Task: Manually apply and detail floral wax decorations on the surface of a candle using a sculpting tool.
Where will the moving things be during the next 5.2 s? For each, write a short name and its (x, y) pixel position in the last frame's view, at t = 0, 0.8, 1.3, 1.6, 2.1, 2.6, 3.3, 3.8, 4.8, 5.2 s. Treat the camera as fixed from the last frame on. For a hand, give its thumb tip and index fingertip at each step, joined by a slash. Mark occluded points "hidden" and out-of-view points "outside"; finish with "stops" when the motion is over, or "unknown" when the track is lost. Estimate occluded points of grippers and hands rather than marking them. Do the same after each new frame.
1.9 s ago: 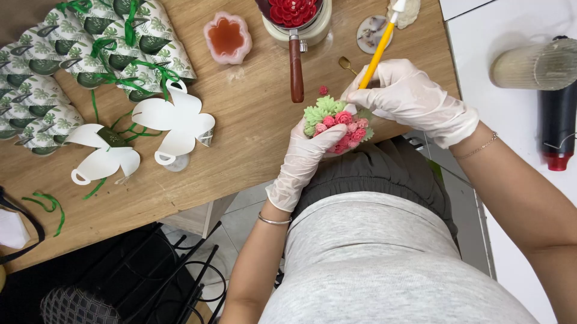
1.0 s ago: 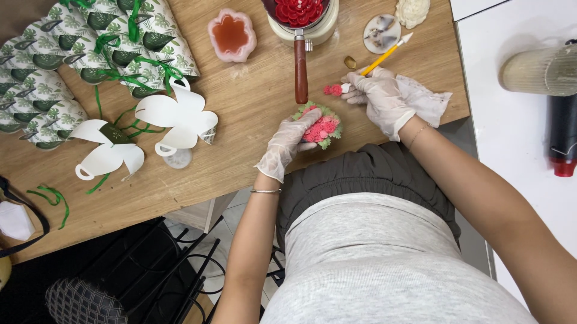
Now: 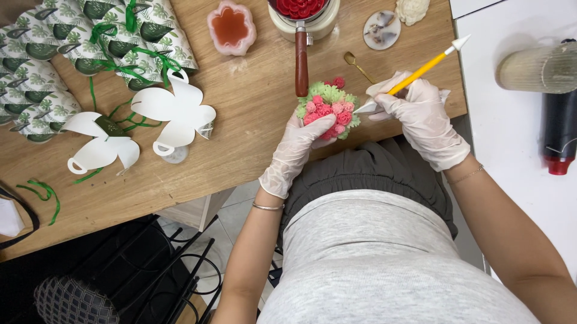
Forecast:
flower-decorated candle: (328, 112) (324, 116) (303, 111) (302, 117) (331, 119) (338, 123) (329, 124) (332, 120) stops
yellow sculpting tool: (413, 76) (384, 79) (377, 68) (375, 63) (389, 59) (384, 67) (374, 70) (378, 71) (349, 85) (346, 76)
small deep-pink wax flower: (343, 118) (338, 117) (340, 99) (337, 91) (337, 91) hidden hidden hidden hidden hidden
left hand: (330, 117)/(329, 103) (329, 116)/(326, 109) (314, 109)/(305, 103) (308, 116)/(301, 107) (334, 122)/(329, 104) (325, 107)/(332, 104) (324, 102)/(312, 113) (317, 109)/(324, 105) (333, 132)/(329, 104) (335, 123)/(330, 107)
right hand: (379, 96)/(376, 94) (357, 99)/(351, 98) (354, 86)/(351, 85) (353, 82)/(359, 87) (360, 81)/(354, 77) (355, 89)/(351, 86) (349, 80)/(346, 82) (354, 94)/(349, 88) (340, 114)/(337, 107) (337, 102)/(336, 98)

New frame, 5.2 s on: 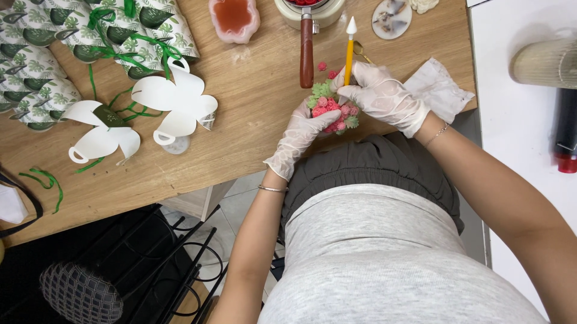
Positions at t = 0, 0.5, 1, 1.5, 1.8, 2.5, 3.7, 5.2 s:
flower-decorated candle: (332, 108) (330, 104) (330, 100) (335, 110) (332, 115) (332, 104) (332, 97) (392, 86)
yellow sculpting tool: (349, 63) (345, 57) (358, 45) (367, 58) (376, 52) (386, 59) (421, 60) (444, 116)
left hand: (337, 113)/(332, 96) (336, 106)/(331, 92) (329, 97)/(330, 91) (333, 98)/(332, 109) (327, 103)/(327, 116) (314, 92)/(330, 92) (308, 84)/(328, 84) (393, 77)/(395, 80)
right hand: (339, 91)/(338, 86) (338, 83)/(335, 79) (343, 73)/(340, 68) (347, 74)/(346, 77) (355, 64)/(356, 58) (355, 80)/(351, 75) (377, 75)/(378, 69) (427, 89)/(437, 78)

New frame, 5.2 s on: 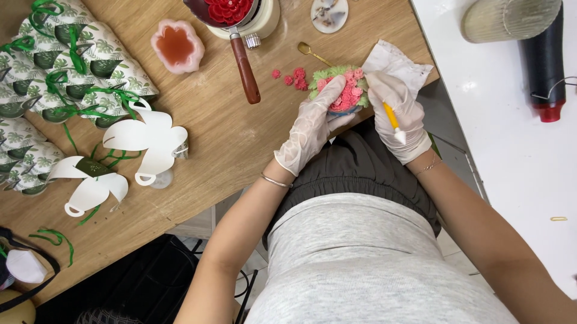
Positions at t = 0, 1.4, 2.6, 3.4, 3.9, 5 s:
flower-decorated candle: (342, 90) (338, 83) (314, 100) (226, 168) (262, 139) (287, 112)
yellow sculpting tool: (389, 113) (412, 58) (374, 38) (218, 117) (280, 115) (317, 90)
green wax leaf: hidden hidden (368, 46) (241, 120) stops
left hand: (337, 82)/(345, 83) (329, 73)/(340, 69) (299, 99)/(315, 92) (214, 177)/(226, 156) (267, 141)/(263, 126) (294, 114)/(284, 102)
right hand: (368, 89)/(371, 79) (380, 60)/(381, 56) (365, 47)/(379, 29) (223, 129)/(220, 118) (276, 126)/(281, 126) (314, 99)/(314, 107)

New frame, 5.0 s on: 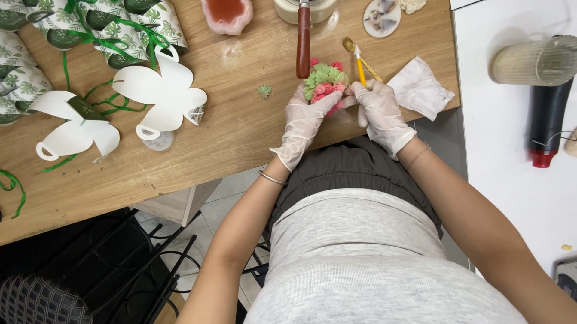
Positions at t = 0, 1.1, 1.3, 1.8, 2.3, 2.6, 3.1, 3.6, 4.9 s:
flower-decorated candle: (326, 88) (326, 100) (329, 101) (329, 101) (322, 94) (323, 99) (326, 116) (324, 102) (330, 94)
yellow sculpting tool: (362, 74) (349, 83) (349, 84) (389, 52) (365, 77) (351, 92) (338, 117) (382, 52) (407, 69)
left hand: (337, 92)/(323, 78) (336, 105)/(321, 90) (339, 105)/(325, 92) (328, 99)/(333, 89) (318, 90)/(325, 83) (326, 93)/(330, 89) (324, 111)/(332, 108) (323, 96)/(330, 95) (331, 93)/(338, 89)
right hand: (357, 82)/(352, 91) (341, 98)/(351, 99) (344, 99)/(356, 100) (373, 64)/(376, 67) (357, 96)/(357, 87) (345, 111)/(349, 98) (341, 133)/(350, 124) (375, 62)/(385, 65) (377, 84)/(387, 73)

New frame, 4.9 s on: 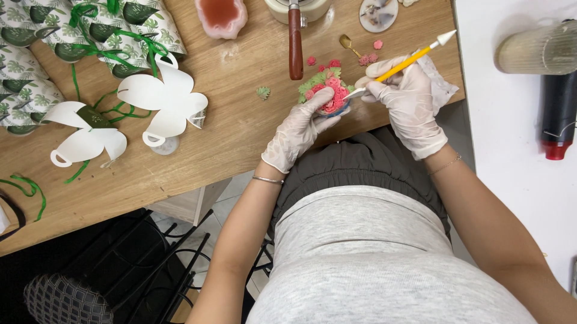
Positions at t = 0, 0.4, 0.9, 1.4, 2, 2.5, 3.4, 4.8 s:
flower-decorated candle: (325, 94) (310, 88) (282, 75) (274, 66) (269, 64) (294, 82) (299, 80) (327, 75)
yellow sculpting tool: (400, 66) (367, 51) (331, 35) (328, 29) (379, 27) (358, 76) (368, 72) (396, 48)
left hand: (327, 93)/(334, 89) (314, 90)/(319, 84) (299, 79)/(301, 73) (294, 69)/(288, 62) (275, 71)/(271, 62) (288, 83)/(293, 77) (301, 80)/(304, 74) (324, 80)/(329, 76)
right hand: (371, 83)/(380, 71) (346, 68)/(350, 60) (317, 53)/(321, 41) (313, 50)/(317, 38) (354, 46)/(363, 32) (326, 89)/(341, 77) (336, 74)/(354, 66) (380, 57)/(385, 51)

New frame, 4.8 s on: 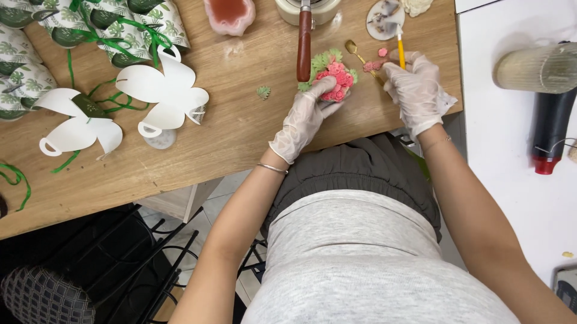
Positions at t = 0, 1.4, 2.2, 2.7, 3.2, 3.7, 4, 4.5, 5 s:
flower-decorated candle: (332, 77) (311, 88) (304, 98) (334, 104) (344, 115) (265, 109) (259, 107) (273, 122) (328, 109)
yellow sculpting tool: (401, 56) (338, 119) (379, 76) (420, 67) (349, 85) (269, 73) (259, 72) (273, 84) (437, 83)
left hand: (328, 82)/(333, 79) (305, 79)/(310, 80) (285, 88)/(296, 81) (335, 107)/(336, 91) (347, 132)/(349, 101) (266, 115)/(256, 93) (261, 125)/(249, 90) (238, 102)/(264, 97) (317, 77)/(323, 69)
right hand: (385, 63)/(390, 57) (325, 111)/(321, 97) (359, 78)/(358, 73) (403, 62)/(398, 64) (336, 105)/(336, 93) (259, 87)/(264, 86) (253, 83)/(257, 87) (266, 93)/(269, 97) (431, 66)/(405, 79)

